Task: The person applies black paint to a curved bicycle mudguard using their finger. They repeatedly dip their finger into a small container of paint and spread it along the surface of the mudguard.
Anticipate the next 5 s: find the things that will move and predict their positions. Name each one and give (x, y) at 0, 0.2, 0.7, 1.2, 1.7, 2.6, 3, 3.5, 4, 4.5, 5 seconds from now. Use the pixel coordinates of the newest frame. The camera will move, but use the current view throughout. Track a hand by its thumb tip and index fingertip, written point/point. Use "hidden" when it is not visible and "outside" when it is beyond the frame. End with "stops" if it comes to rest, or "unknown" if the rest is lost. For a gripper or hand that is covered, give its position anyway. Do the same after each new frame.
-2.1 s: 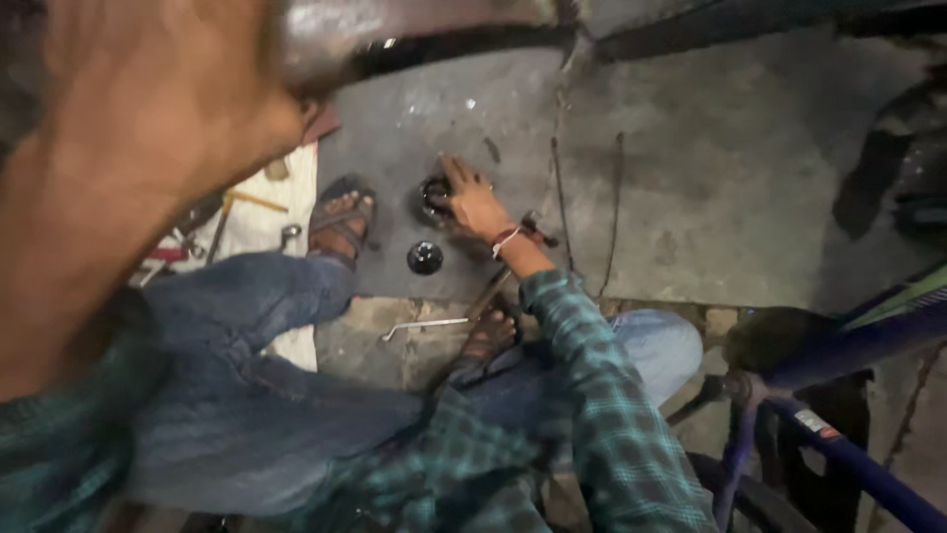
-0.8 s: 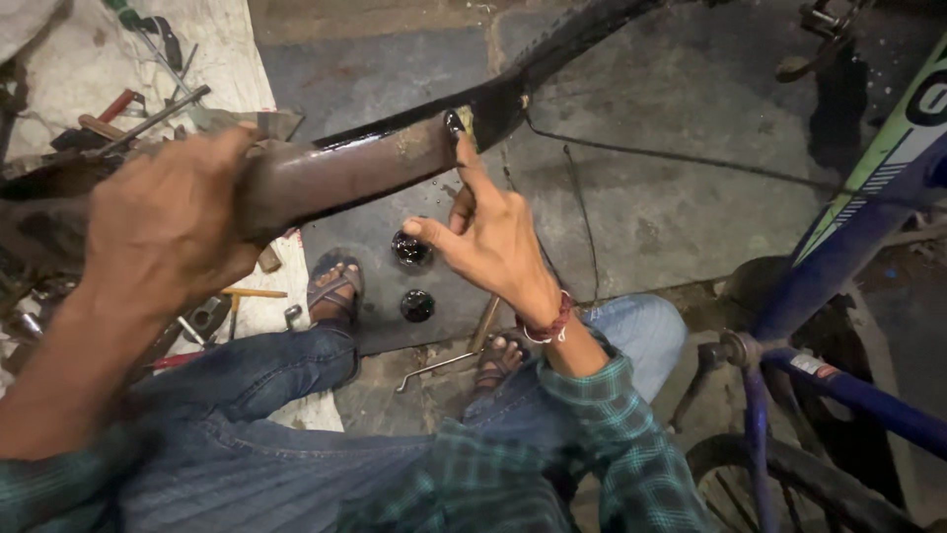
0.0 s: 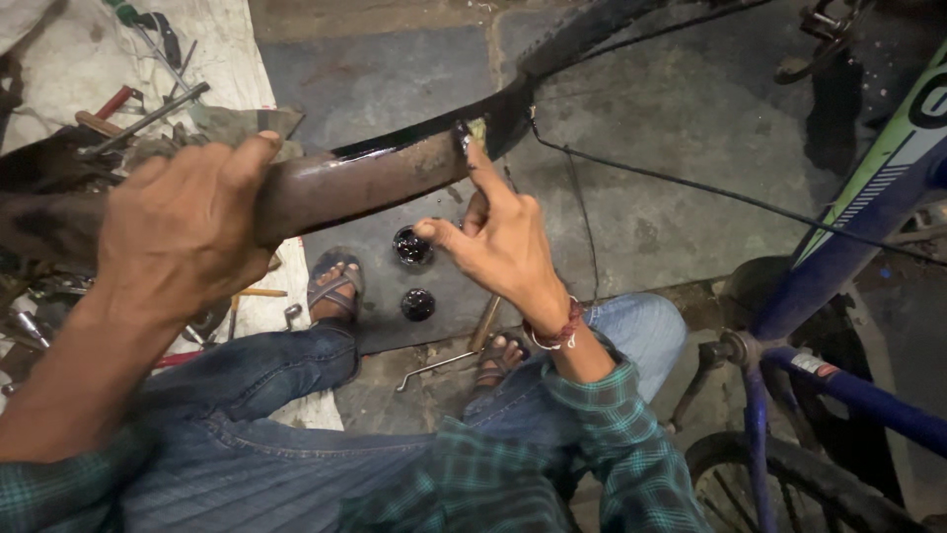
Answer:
curved bicycle mudguard: (293, 197) (291, 197) (293, 198) (299, 198) (300, 195) (301, 192) (303, 197) (294, 191) (284, 184) (272, 177) (283, 174)
left hand: (252, 218)/(259, 144) (255, 223)/(255, 147) (257, 218)/(257, 149) (251, 214)/(266, 150) (245, 213)/(264, 144) (248, 191)/(273, 134) (263, 216)/(258, 129) unknown
right hand: (414, 231)/(468, 141) (386, 268)/(422, 161) (419, 231)/(469, 134) (419, 240)/(471, 143) (374, 267)/(426, 156) (358, 274)/(405, 163) (357, 327)/(372, 235) (444, 254)/(421, 247) (433, 244)/(426, 236) (439, 262)/(438, 257) (445, 273)/(425, 232)

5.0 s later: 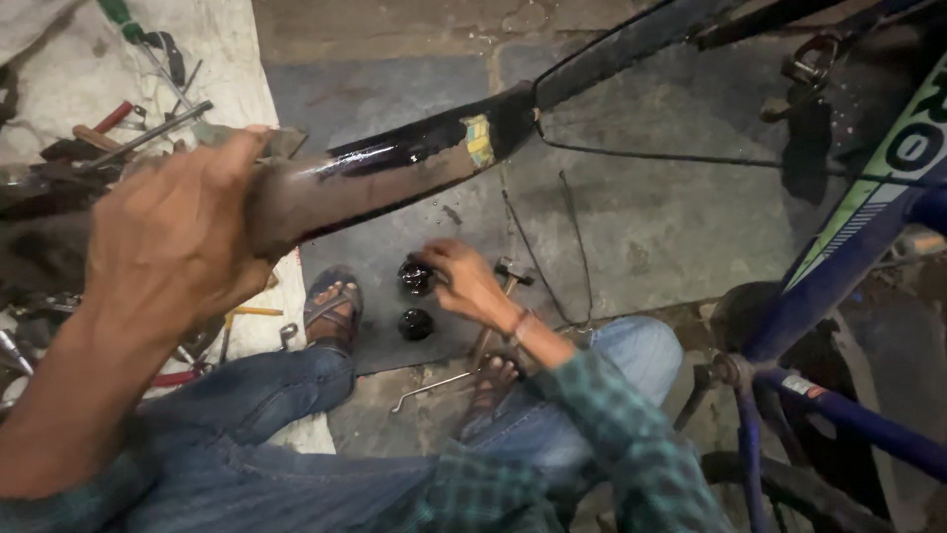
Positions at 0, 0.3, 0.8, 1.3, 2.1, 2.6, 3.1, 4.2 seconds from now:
curved bicycle mudguard: (284, 201) (286, 211) (292, 212) (287, 206) (283, 208) (281, 211) (277, 227) (292, 208)
left hand: (262, 232)/(251, 133) (270, 238)/(256, 158) (273, 239)/(261, 167) (261, 225)/(249, 158) (281, 246)/(244, 150) (282, 250)/(244, 142) (273, 247)/(236, 146) (265, 235)/(247, 177)
right hand: (436, 295)/(417, 254) (453, 261)/(493, 183) (446, 261)/(492, 187) (456, 249)/(498, 192) (457, 249)/(488, 201) (438, 255)/(484, 198) (416, 276)/(452, 212) (428, 281)/(427, 276)

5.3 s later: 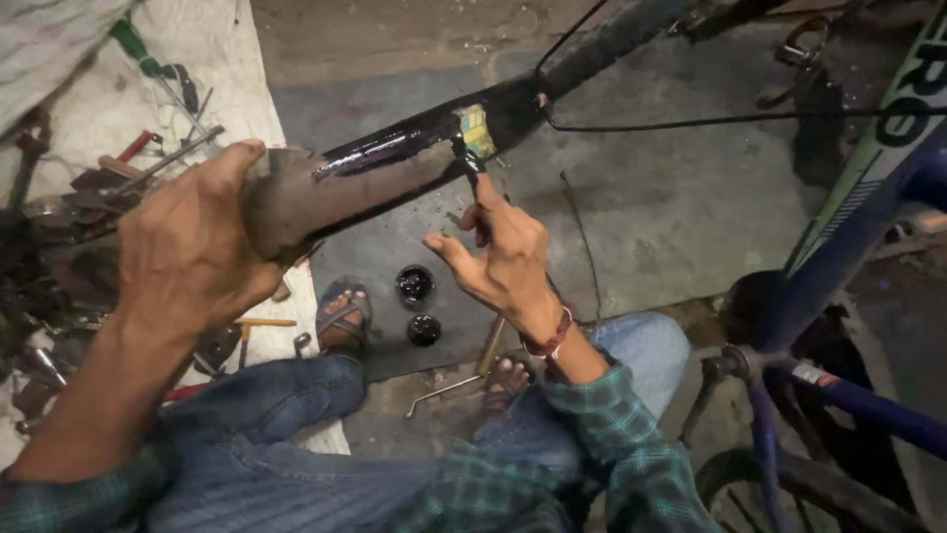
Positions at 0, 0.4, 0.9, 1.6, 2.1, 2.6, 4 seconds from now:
curved bicycle mudguard: (286, 207) (296, 201) (292, 200) (306, 204) (303, 205) (306, 207) (298, 207)
left hand: (272, 217)/(249, 149) (291, 221)/(256, 146) (322, 247)/(251, 151) (295, 235)/(276, 154) (301, 227)/(267, 151) (300, 227)/(264, 148) (275, 224)/(254, 141)
right hand: (431, 237)/(474, 164) (367, 290)/(391, 210) (361, 288)/(391, 215) (405, 252)/(465, 155) (394, 250)/(457, 154) (369, 261)/(426, 171) (339, 289)/(388, 186)

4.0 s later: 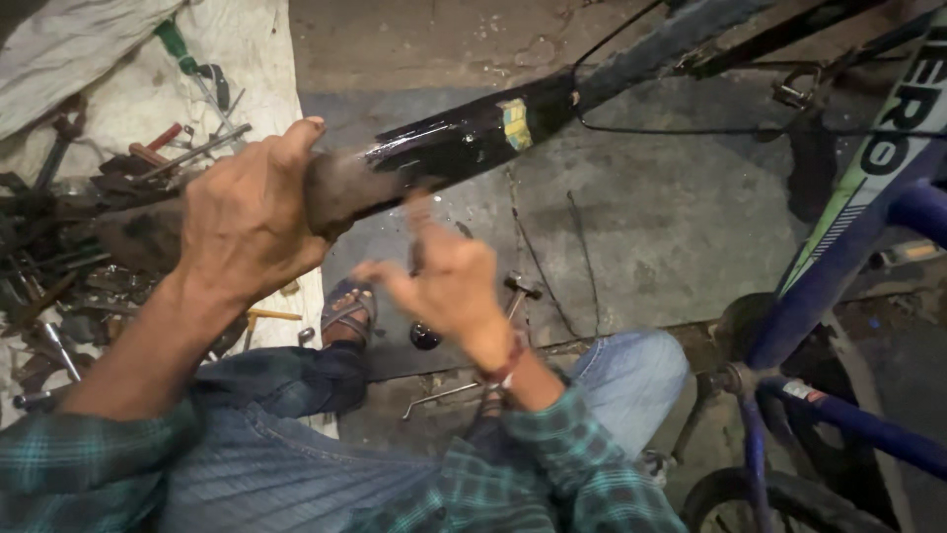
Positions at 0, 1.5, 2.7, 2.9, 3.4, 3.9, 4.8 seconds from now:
curved bicycle mudguard: (337, 188) (337, 186) (345, 198) (357, 205) (355, 200) (335, 183) (329, 178)
left hand: (312, 204)/(310, 120) (324, 206)/(304, 122) (317, 206)/(324, 150) (314, 189)/(334, 152) (317, 181)/(328, 138) (292, 194)/(287, 105) (308, 197)/(285, 94)
right hand: (365, 271)/(422, 176) (380, 264)/(421, 185) (458, 219)/(534, 131) (392, 264)/(453, 162) (400, 239)/(469, 144) (429, 224)/(504, 141) (379, 257)/(445, 171)

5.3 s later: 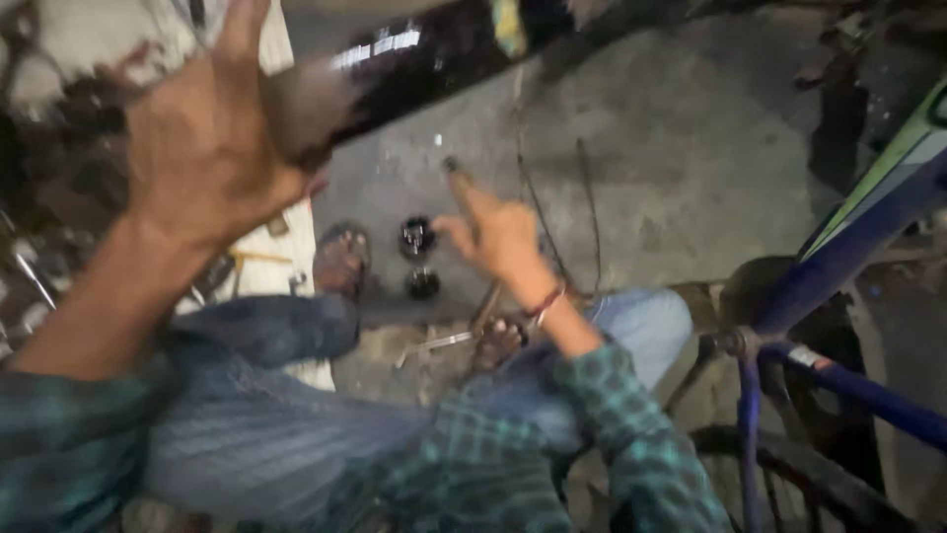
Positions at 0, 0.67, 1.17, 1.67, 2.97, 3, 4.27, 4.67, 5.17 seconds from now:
curved bicycle mudguard: (303, 107) (347, 142) (346, 143) hidden (169, 40) (165, 34) (262, 85) (261, 60) (229, 77)
left hand: (307, 145)/(245, 13) (295, 151)/(289, 139) (293, 162)/(292, 138) unknown
right hand: (439, 228)/(456, 172) (443, 234)/(431, 224) (440, 234)/(419, 229) (435, 234)/(416, 228) (422, 237)/(417, 198) (421, 236)/(416, 195) (357, 143)/(311, 50) (399, 103)/outside (452, 110)/outside

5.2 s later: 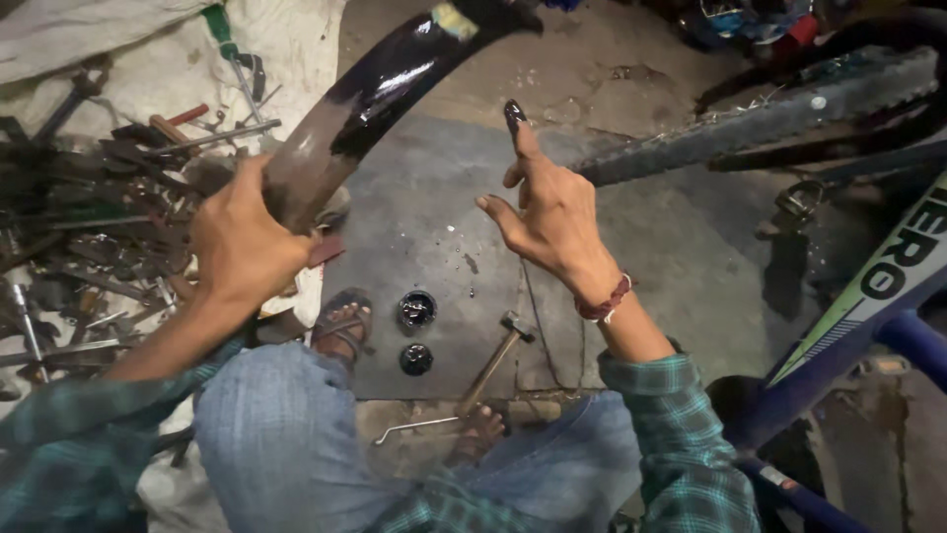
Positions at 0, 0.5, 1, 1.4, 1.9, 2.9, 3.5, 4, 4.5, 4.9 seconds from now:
curved bicycle mudguard: (318, 157) (331, 106) (340, 177) (389, 201) (395, 212) (430, 206) (415, 197) (404, 199) (399, 213) (419, 208)
left hand: (332, 228)/(278, 145) (351, 164)/(289, 85) (374, 201)/(308, 158) (399, 246)/(347, 194) (401, 273)/(355, 216) (405, 279)/(368, 234) (405, 276)/(361, 233) (397, 278)/(356, 233) (402, 286)/(362, 235) (391, 281)/(363, 233)
right hand: (480, 206)/(513, 107) (467, 211)/(505, 111) (472, 237)/(517, 151) (483, 252)/(505, 165) (490, 229)/(492, 167) (504, 215)/(497, 126) (499, 217)/(494, 131) (470, 255)/(478, 244) (456, 263)/(445, 249) (465, 223)/(478, 197)

